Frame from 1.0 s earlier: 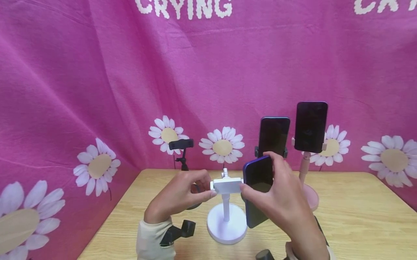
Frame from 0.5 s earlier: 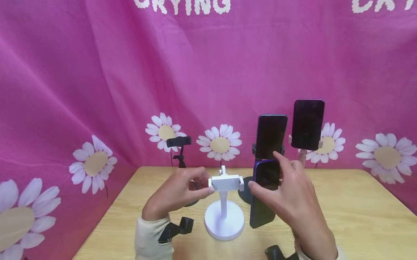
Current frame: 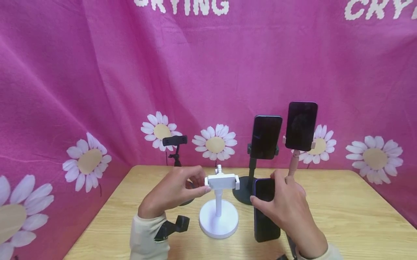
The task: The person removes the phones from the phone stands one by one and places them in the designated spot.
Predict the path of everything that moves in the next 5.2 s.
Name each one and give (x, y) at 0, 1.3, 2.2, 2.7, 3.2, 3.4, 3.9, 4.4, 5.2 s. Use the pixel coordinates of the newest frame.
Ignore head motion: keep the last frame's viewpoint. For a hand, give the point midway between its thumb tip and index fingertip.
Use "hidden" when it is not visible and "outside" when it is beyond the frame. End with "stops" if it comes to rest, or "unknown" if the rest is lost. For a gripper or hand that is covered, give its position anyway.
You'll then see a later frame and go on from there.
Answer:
dark blue-edged phone: (267, 209) (272, 235) stops
white phone stand: (219, 200) (218, 200) (218, 200) (218, 198) (218, 193) (217, 190) (214, 183) (213, 179) (209, 175)
left hand: (210, 185) (210, 185) (210, 185) (211, 182) (209, 176) (208, 173) (205, 165) (202, 161) (199, 156)
right hand: (260, 185) (266, 211) (262, 227) (263, 224) (263, 222) stops

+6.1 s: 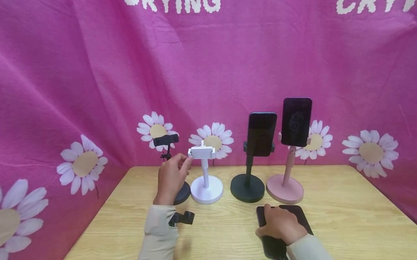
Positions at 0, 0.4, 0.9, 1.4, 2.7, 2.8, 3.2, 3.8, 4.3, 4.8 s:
dark green phone stand: (249, 170) (249, 170) (249, 170) (249, 170) (250, 171) (250, 171) (250, 171) (242, 176) (229, 189) (217, 202)
light blue-edged phone: (261, 134) (261, 134) (261, 134) (261, 134) (260, 135) (260, 135) (255, 132) (248, 136) (234, 147) (221, 158)
left hand: (195, 158) (197, 161) (211, 164) (239, 154) (250, 141) (249, 141) (246, 140) (237, 144) (221, 156) (206, 169)
right hand: (261, 219) (261, 217) (262, 179) (270, 158) (267, 147) (266, 147) (264, 146) (259, 150) (246, 159) (233, 173)

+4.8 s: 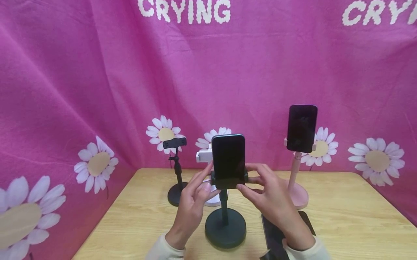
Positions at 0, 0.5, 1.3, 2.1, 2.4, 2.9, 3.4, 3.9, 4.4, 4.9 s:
left hand: (215, 171) (220, 174) (221, 174) (219, 173) (219, 172) (220, 171) (215, 175) (217, 183) stops
right hand: (241, 176) (242, 179) (243, 176) (240, 174) (240, 174) (235, 158) (228, 157) stops

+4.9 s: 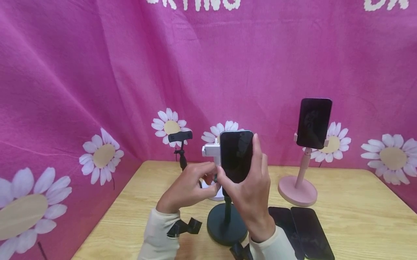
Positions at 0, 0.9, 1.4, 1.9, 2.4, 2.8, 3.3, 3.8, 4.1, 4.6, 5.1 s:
dark green phone stand: (228, 203) (228, 204) (228, 204) (228, 203) (223, 200) (208, 200) (178, 196) (160, 191) stops
light blue-edged phone: (237, 162) (242, 168) (240, 168) (244, 166) (268, 165) (263, 173) (253, 199) (252, 223) (254, 226) (258, 230) (258, 230)
left hand: (221, 180) (222, 181) (222, 180) (224, 179) (217, 175) (199, 175) (165, 171) (145, 166) stops
right hand: (238, 152) (242, 153) (241, 155) (247, 153) (269, 148) (262, 155) (251, 178) (245, 203) (248, 208) (251, 215) (253, 217)

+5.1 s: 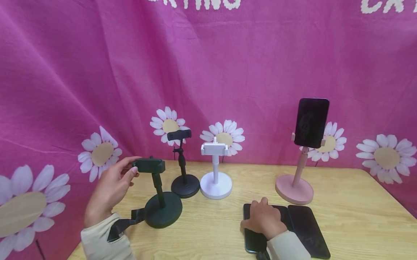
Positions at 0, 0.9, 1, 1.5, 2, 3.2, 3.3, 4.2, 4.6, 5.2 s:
pink phone stand: (299, 170) (299, 170) (299, 170) (299, 170) (299, 170) (299, 170) (299, 170) (301, 167) (297, 157) (286, 172)
purple-edged phone: (311, 123) (311, 123) (311, 123) (311, 123) (311, 123) (311, 123) (311, 123) (299, 131) (297, 129) (282, 125)
left hand: (145, 162) (195, 147) (211, 148) (265, 140) (284, 134) (284, 132) (283, 132) (288, 142) (283, 138) (264, 142)
right hand: (250, 215) (265, 170) (272, 162) (306, 147) (316, 141) (318, 140) (317, 140) (312, 142) (310, 138) (294, 143)

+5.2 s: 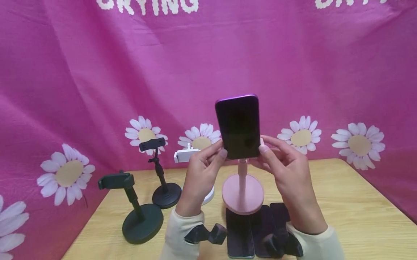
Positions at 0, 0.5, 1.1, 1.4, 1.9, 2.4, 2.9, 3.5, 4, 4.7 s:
pink phone stand: (242, 176) (213, 199) (194, 225) (192, 227) (186, 230) (189, 223) (188, 223) (189, 230) (187, 235) (191, 229)
purple-edged phone: (239, 127) (206, 145) (186, 171) (181, 176) (175, 179) (175, 174) (176, 174) (163, 178) (171, 175) (177, 175)
left hand: (230, 144) (202, 161) (186, 186) (184, 188) (178, 192) (179, 189) (179, 189) (178, 189) (179, 191) (180, 194)
right hand: (259, 143) (231, 161) (212, 188) (211, 192) (204, 195) (204, 188) (197, 175) (178, 165) (181, 160) (189, 160)

